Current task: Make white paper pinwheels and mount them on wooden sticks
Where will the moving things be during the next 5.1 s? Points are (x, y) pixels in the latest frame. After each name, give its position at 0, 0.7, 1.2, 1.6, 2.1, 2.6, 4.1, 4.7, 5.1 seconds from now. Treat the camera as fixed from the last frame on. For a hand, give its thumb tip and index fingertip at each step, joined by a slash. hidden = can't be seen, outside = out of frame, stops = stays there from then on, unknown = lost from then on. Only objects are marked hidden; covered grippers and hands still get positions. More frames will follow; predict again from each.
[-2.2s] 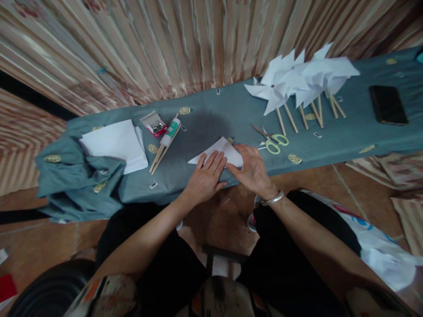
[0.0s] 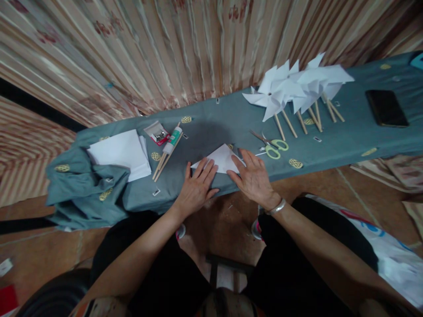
right hand: (228, 171)/(231, 157) (236, 162)/(239, 147) (238, 158)/(236, 150) (239, 159)/(237, 150) (239, 159)/(236, 150) (239, 159)/(236, 151) (238, 160)/(236, 149) (236, 182)/(226, 176) (255, 184)/(245, 176)

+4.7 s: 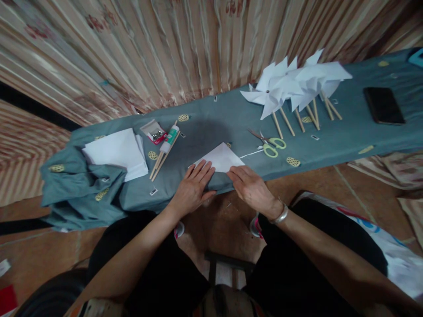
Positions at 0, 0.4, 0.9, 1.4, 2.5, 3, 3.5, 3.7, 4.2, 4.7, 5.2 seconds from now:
white paper sheet with diagonal creases: (222, 158) (223, 159) (223, 159) (221, 156) (206, 164) (193, 158) (185, 147) (185, 146) (191, 148) (192, 148) (188, 147)
scissors with light green handles: (268, 144) (268, 144) (268, 144) (268, 144) (268, 144) (265, 144) (237, 161) (231, 172) stops
left hand: (215, 192)/(215, 169) (214, 192)/(214, 169) (215, 191)/(215, 169) (218, 189)/(219, 168) (221, 168)/(218, 165) (210, 162)/(206, 159) (201, 151)/(196, 140) (201, 150)/(195, 140) (205, 153)/(200, 142) stops
right hand: (233, 181)/(224, 175) (253, 183)/(242, 174) (261, 178)/(254, 166) (243, 176)/(236, 168) (247, 176)/(244, 156) (269, 149)/(271, 144) (239, 167)/(233, 159) (232, 182)/(221, 172) (230, 185)/(222, 180) (227, 185)/(223, 183) (228, 184)/(221, 176)

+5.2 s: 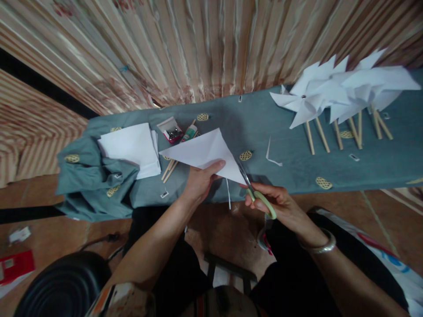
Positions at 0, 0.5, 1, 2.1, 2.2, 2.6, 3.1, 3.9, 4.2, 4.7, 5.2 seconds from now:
white paper sheet with diagonal creases: (208, 153) (209, 153) (209, 152) (216, 159) (216, 159) (216, 159) (220, 161) (219, 162) (219, 160) (227, 166) (227, 166)
scissors with light green handles: (253, 191) (252, 192) (251, 191) (254, 195) (254, 195) (255, 195) (257, 197) (258, 197) (256, 197) (261, 196) (260, 195)
left hand: (228, 162)/(218, 148) (228, 162)/(216, 149) (227, 162)/(214, 147) (234, 169)/(226, 162) (234, 169)/(226, 162) (236, 169)/(228, 163) (239, 173)/(231, 163) (240, 172)/(231, 159) (241, 172)/(231, 157) (247, 179)/(238, 165) (248, 179)/(238, 168)
right hand: (250, 204)/(240, 190) (247, 204)/(239, 191) (246, 202)/(237, 187) (244, 200)/(237, 189) (244, 200)/(236, 190) (244, 201)/(237, 190) (243, 202)/(237, 189) (243, 202)/(241, 199) (241, 204)/(242, 202) (244, 204)/(239, 193) (245, 200)/(239, 189)

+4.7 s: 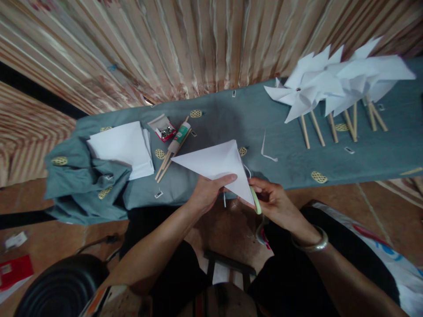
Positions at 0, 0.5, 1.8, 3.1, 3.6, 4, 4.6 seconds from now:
white paper sheet with diagonal creases: (220, 164) (220, 164) (222, 166) (202, 159) (207, 153) (188, 145) (190, 151)
scissors with light green handles: (253, 194) (251, 192) (254, 191) (288, 150) (285, 147) (297, 145) (297, 145)
left hand: (241, 177)/(232, 163) (241, 177)/(232, 165) (244, 179)/(235, 165) (221, 168)/(213, 154) (227, 161)/(219, 148) (210, 153)/(199, 136) (213, 158)/(201, 139)
right hand: (238, 202)/(234, 190) (239, 198)/(234, 187) (241, 194)/(235, 185) (287, 157)/(294, 151) (288, 154)/(292, 155) (225, 178)/(229, 165) (259, 142)/(254, 133)

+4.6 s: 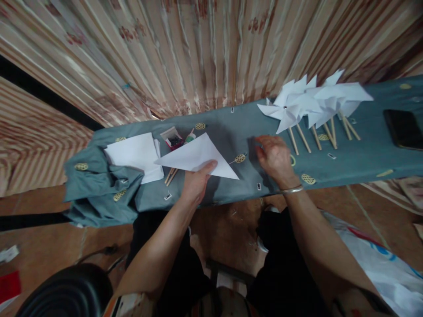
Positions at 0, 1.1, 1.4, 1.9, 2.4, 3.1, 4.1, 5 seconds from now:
white paper sheet with diagonal creases: (199, 156) (232, 173) (240, 158) (232, 156) (222, 152) (215, 142) (210, 138) (200, 132)
scissors with light green handles: (291, 159) (291, 159) (291, 159) (291, 159) (291, 159) (282, 152) (264, 164) (228, 193)
left hand: (218, 161)/(208, 147) (247, 183)/(241, 171) (250, 185)/(231, 155) (234, 166)/(226, 160) (225, 161)/(214, 149) (218, 156)/(201, 141) (219, 150)/(206, 140) (208, 144)/(198, 135)
right hand: (255, 149)/(251, 142) (245, 164)/(243, 167) (246, 161)/(245, 160) (248, 158)/(248, 154) (259, 156)/(258, 150) (282, 159)/(285, 152) (258, 167)/(255, 159) (231, 196)/(226, 187)

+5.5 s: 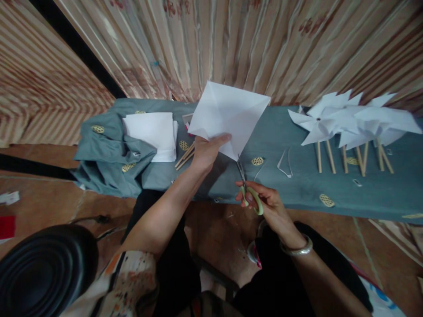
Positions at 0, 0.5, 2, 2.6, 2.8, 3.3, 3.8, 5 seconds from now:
white paper sheet with diagonal creases: (228, 118) (234, 121) (236, 125) (237, 125) (236, 127) (238, 130) (239, 131) (246, 137)
left hand: (235, 134)/(222, 123) (237, 138)/(227, 125) (237, 142)/(227, 130) (237, 141)/(227, 131) (236, 141)/(230, 138) (237, 145)/(229, 133) (237, 146)/(229, 134) (243, 153)/(235, 147)
right hand: (243, 195)/(235, 185) (243, 191)/(236, 183) (243, 191)/(236, 182) (241, 191)/(237, 182) (242, 190)/(237, 182) (243, 189)/(238, 181) (244, 188)/(238, 181) (246, 187)/(240, 182)

